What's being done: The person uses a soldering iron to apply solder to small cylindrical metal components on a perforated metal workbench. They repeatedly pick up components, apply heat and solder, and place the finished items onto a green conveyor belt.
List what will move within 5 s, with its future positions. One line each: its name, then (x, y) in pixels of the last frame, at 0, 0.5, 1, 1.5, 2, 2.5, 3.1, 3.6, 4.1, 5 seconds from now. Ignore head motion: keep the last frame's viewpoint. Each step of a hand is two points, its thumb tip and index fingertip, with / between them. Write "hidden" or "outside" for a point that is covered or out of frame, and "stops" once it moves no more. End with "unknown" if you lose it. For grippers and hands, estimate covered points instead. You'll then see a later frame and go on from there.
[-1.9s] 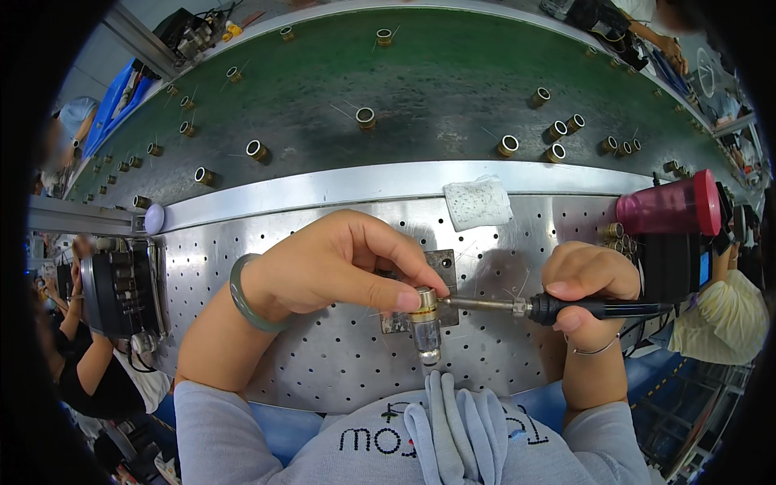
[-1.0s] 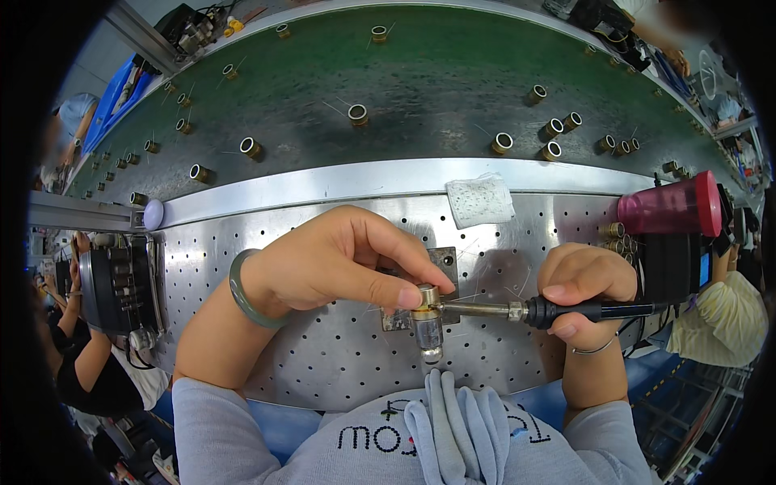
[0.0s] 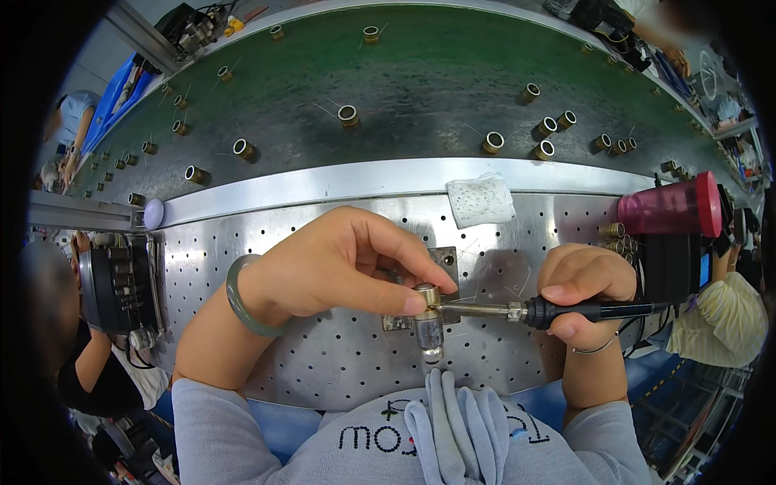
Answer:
black-handled soldering iron: (552, 313) (578, 294) (567, 299) (568, 294) (555, 309) (559, 309) (549, 313) (549, 312) (547, 314) (554, 305)
small brass cylindrical component: (428, 297) (372, 177) (202, 116) stops
small brass cylindrical component: (244, 149) (244, 149) (244, 149) (375, 226) (423, 301) stops
left hand: (417, 315)/(447, 283) (380, 199)/(399, 172) (230, 114)/(222, 97) (373, 244)/(392, 210) (416, 313)/(445, 288) (411, 312)/(439, 289) (413, 313)/(440, 288) (410, 317)/(441, 285) (415, 317)/(443, 287) (412, 308)/(443, 284)
right hand: (542, 330)/(554, 297) (583, 302)/(585, 278) (568, 311)/(574, 283) (574, 304)/(577, 278) (554, 325)/(561, 292) (555, 325)/(565, 291) (542, 329)/(554, 295) (544, 329)/(556, 295) (542, 328)/(554, 298) (549, 320)/(561, 287)

